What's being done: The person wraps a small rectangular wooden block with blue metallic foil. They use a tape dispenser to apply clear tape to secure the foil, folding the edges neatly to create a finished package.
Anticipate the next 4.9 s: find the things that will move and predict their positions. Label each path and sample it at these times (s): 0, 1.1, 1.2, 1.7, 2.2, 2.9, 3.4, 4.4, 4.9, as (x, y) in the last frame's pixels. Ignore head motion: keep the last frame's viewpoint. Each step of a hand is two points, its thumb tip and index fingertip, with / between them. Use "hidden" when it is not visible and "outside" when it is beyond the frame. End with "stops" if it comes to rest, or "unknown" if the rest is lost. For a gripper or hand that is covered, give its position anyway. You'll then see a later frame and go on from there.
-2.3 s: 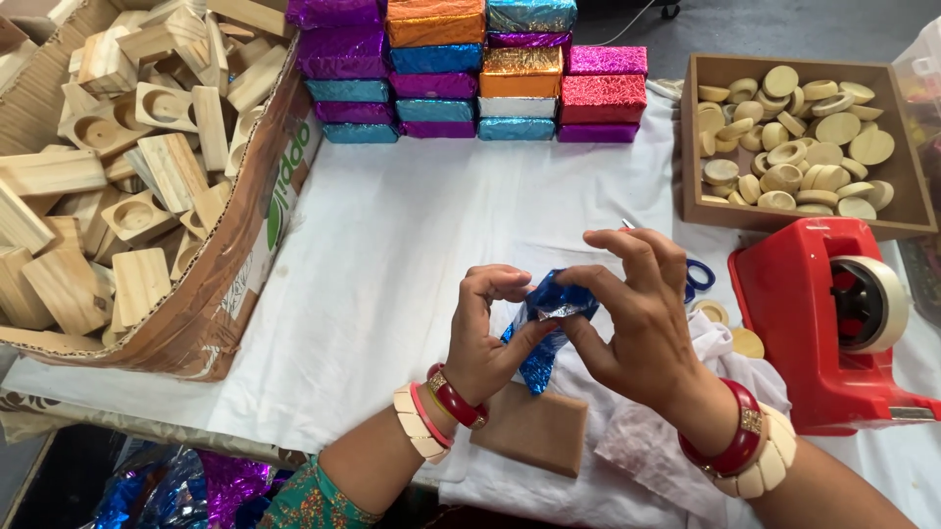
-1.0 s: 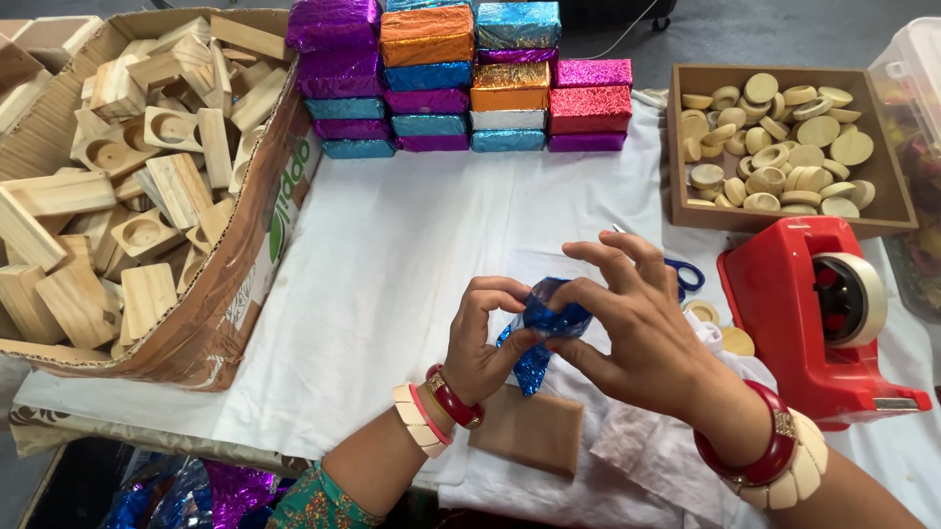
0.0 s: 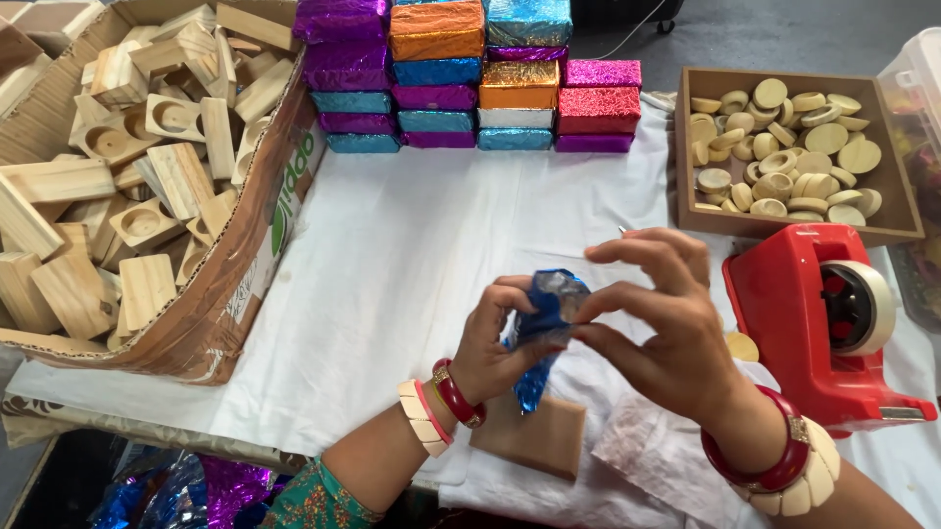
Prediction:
left hand: (559, 348)/(531, 310) (549, 331)/(525, 304) (547, 332)/(527, 309) (551, 339)/(526, 314) (542, 336)/(532, 324) (546, 336)/(545, 319) (546, 333)/(546, 322) (566, 369)/(562, 351) (565, 363)/(559, 347)
right hand: (574, 333)/(587, 316) (555, 338)/(560, 303) (560, 338)/(561, 306) (563, 337)/(562, 316) (571, 333)/(574, 306) (560, 346)/(553, 316) (575, 347)/(578, 301) (598, 293)/(591, 286) (590, 288)/(583, 259)

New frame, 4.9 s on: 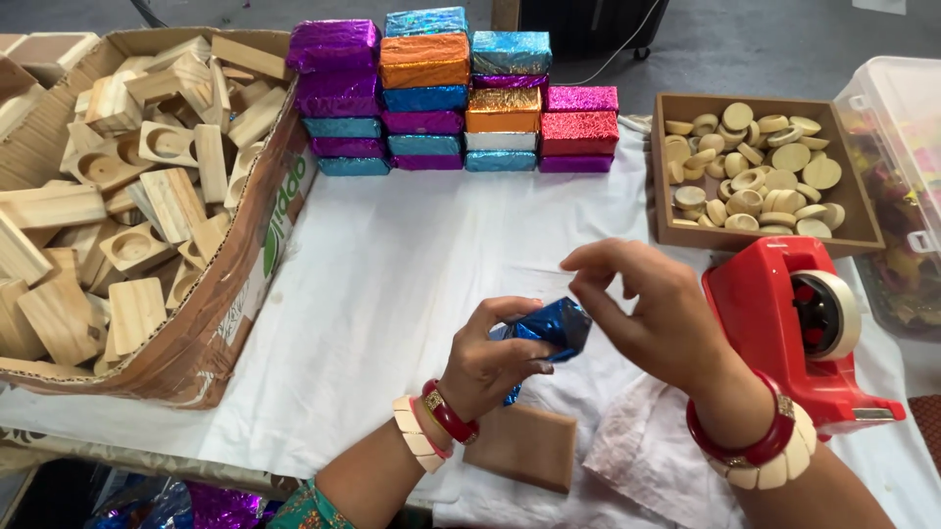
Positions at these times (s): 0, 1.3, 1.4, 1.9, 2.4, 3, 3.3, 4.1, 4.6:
block wrapped in blue metallic foil: (544, 335) (525, 351) (525, 351) (524, 353) (527, 349) (519, 338) (515, 341) (518, 349) (520, 348)
left hand: (555, 371)/(549, 356) (539, 355)/(541, 329) (547, 362)/(541, 328) (534, 358)/(519, 354) (541, 363)/(524, 340) (525, 343)/(504, 279) (524, 330)/(514, 286) (502, 323)/(512, 313) (520, 345)/(517, 301)
right hand: (577, 296)/(569, 269) (541, 325)/(537, 304) (540, 326)/(541, 317) (534, 327)/(538, 322) (541, 316)/(536, 318) (557, 299)/(546, 278) (529, 345)/(523, 268) (533, 325)/(527, 298) (540, 318)/(545, 311)

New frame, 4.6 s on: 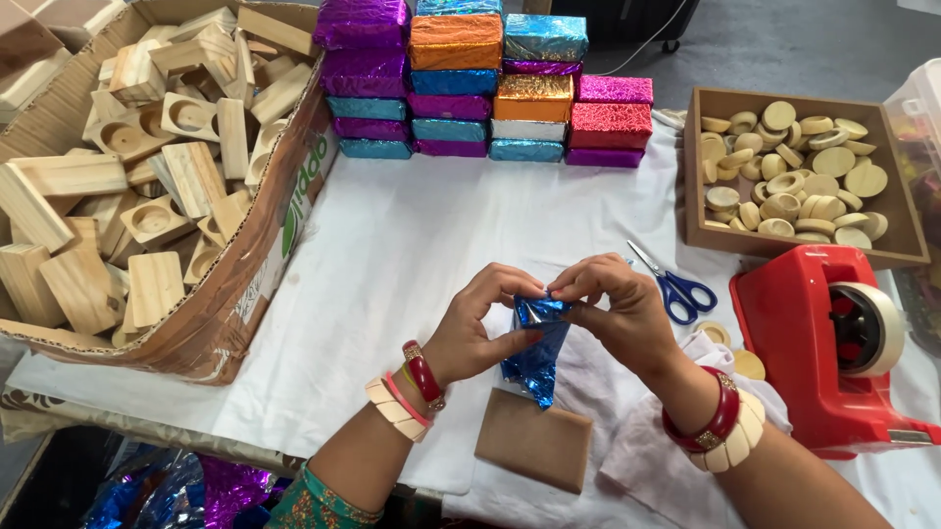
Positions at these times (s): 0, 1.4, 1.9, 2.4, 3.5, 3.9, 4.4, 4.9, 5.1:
left hand: (536, 339)/(537, 293) (530, 333)/(524, 270) (522, 322)/(530, 280) (521, 320)/(527, 295) (541, 375)/(516, 260) (525, 322)/(516, 260) (537, 330)/(524, 265) (535, 329)/(516, 258) (536, 326)/(517, 258)
right hand: (558, 311)/(564, 304) (580, 307)/(580, 292) (577, 344)/(561, 312) (551, 346)/(530, 267) (547, 345)/(533, 264) (544, 330)/(542, 256) (586, 319)/(556, 304) (582, 332)/(574, 248) (554, 322)/(550, 285)

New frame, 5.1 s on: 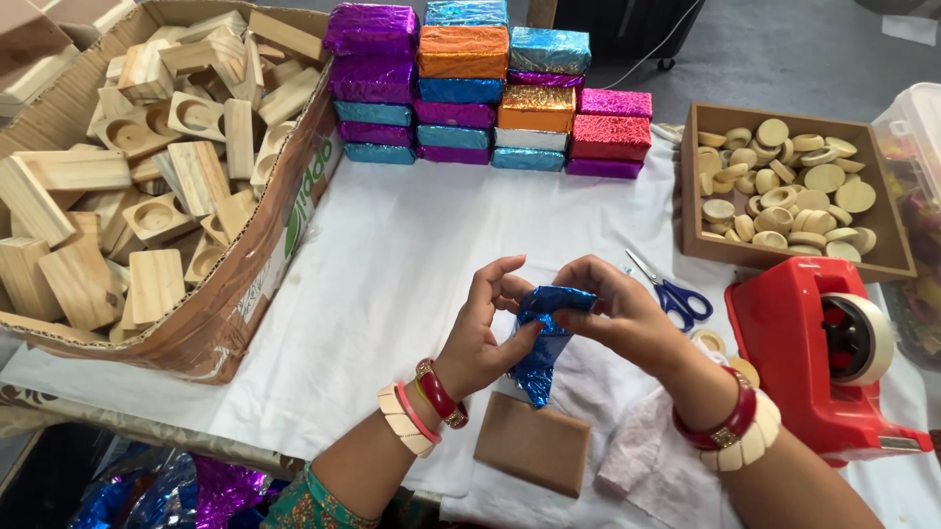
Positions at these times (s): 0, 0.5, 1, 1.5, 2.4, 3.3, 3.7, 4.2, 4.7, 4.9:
left hand: (541, 328)/(523, 261) (539, 310)/(530, 284) (529, 305)/(522, 295) (546, 337)/(524, 278) (532, 315)/(531, 299) (545, 346)/(544, 317) (529, 335)/(529, 322) (531, 333)/(527, 327) (534, 332)/(526, 333) (532, 350)/(527, 318)
right hand: (558, 324)/(554, 288) (556, 306)/(572, 286) (550, 316)/(562, 270) (556, 306)/(565, 297) (548, 310)/(561, 306) (565, 335)/(567, 322) (558, 361)/(553, 354) (559, 334)/(554, 322) (547, 323)/(542, 284) (547, 327)/(539, 287)

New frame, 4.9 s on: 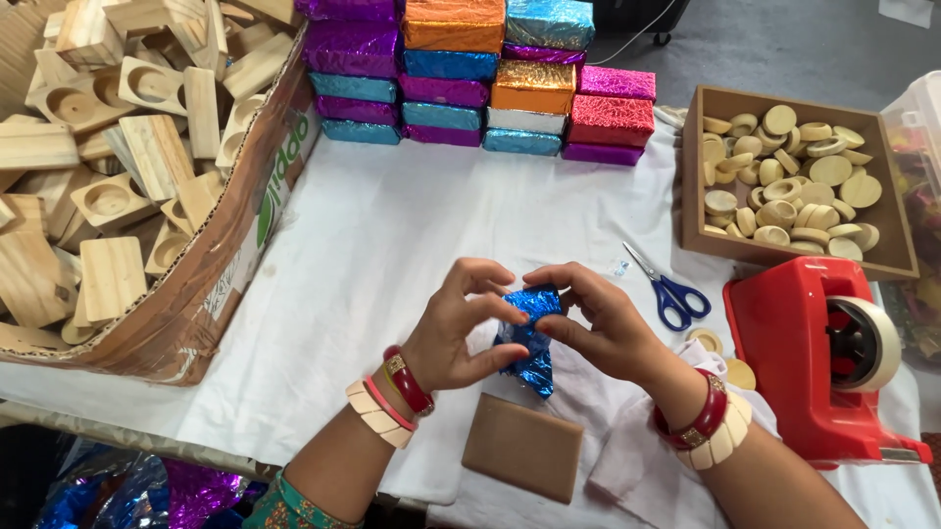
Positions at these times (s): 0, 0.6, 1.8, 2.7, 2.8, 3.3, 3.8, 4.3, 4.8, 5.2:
block wrapped in blue metallic foil: (529, 332) (539, 330) (620, 394) (520, 295) (514, 296) (524, 291) (512, 292) (506, 287) (509, 283) (530, 277)
strip of clear tape: hidden hidden hidden hidden hidden hidden outside (936, 406) (907, 442) (794, 398)
left hand: (524, 351)/(519, 317) (538, 329)/(532, 283) (594, 463)/(620, 467) (522, 302)/(502, 265) (519, 304)/(497, 270) (531, 302)/(506, 268) (522, 296)/(492, 259) (508, 288)/(492, 253) (511, 288)/(482, 257) (527, 285)/(500, 245)
right hand: (540, 326)/(531, 282) (547, 333)/(552, 257) (615, 295)/(592, 281) (894, 390)/(915, 377) (920, 398)/(930, 372) (915, 424)/(887, 413) outside outside (893, 464)/(892, 469) (887, 469)/(896, 472)

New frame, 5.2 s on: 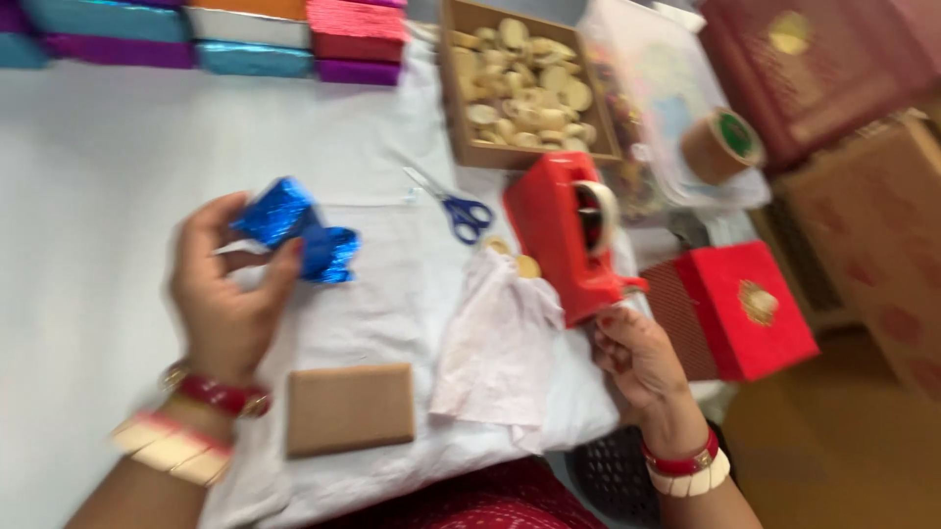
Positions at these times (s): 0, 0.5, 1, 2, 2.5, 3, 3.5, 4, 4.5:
strip of clear tape: (551, 291) (446, 274) (294, 250) (305, 251) (329, 234) (325, 235) (321, 235) (337, 217) (323, 216)
left hand: (296, 242)/(247, 198) (293, 246)/(254, 206) (293, 254)/(256, 212) (302, 255)/(260, 216) (287, 245)/(249, 213) (290, 245)/(249, 212) (294, 247)/(254, 217) (297, 249)/(258, 215) (295, 250)/(259, 197)
right hand: (606, 325)/(611, 325) (444, 355)/(451, 346) (310, 257)/(311, 251) (310, 248)/(328, 244) (339, 238)/(350, 223) (301, 292)/(327, 241) (323, 234)/(334, 227) (350, 207)/(363, 196) (337, 231)/(327, 214)

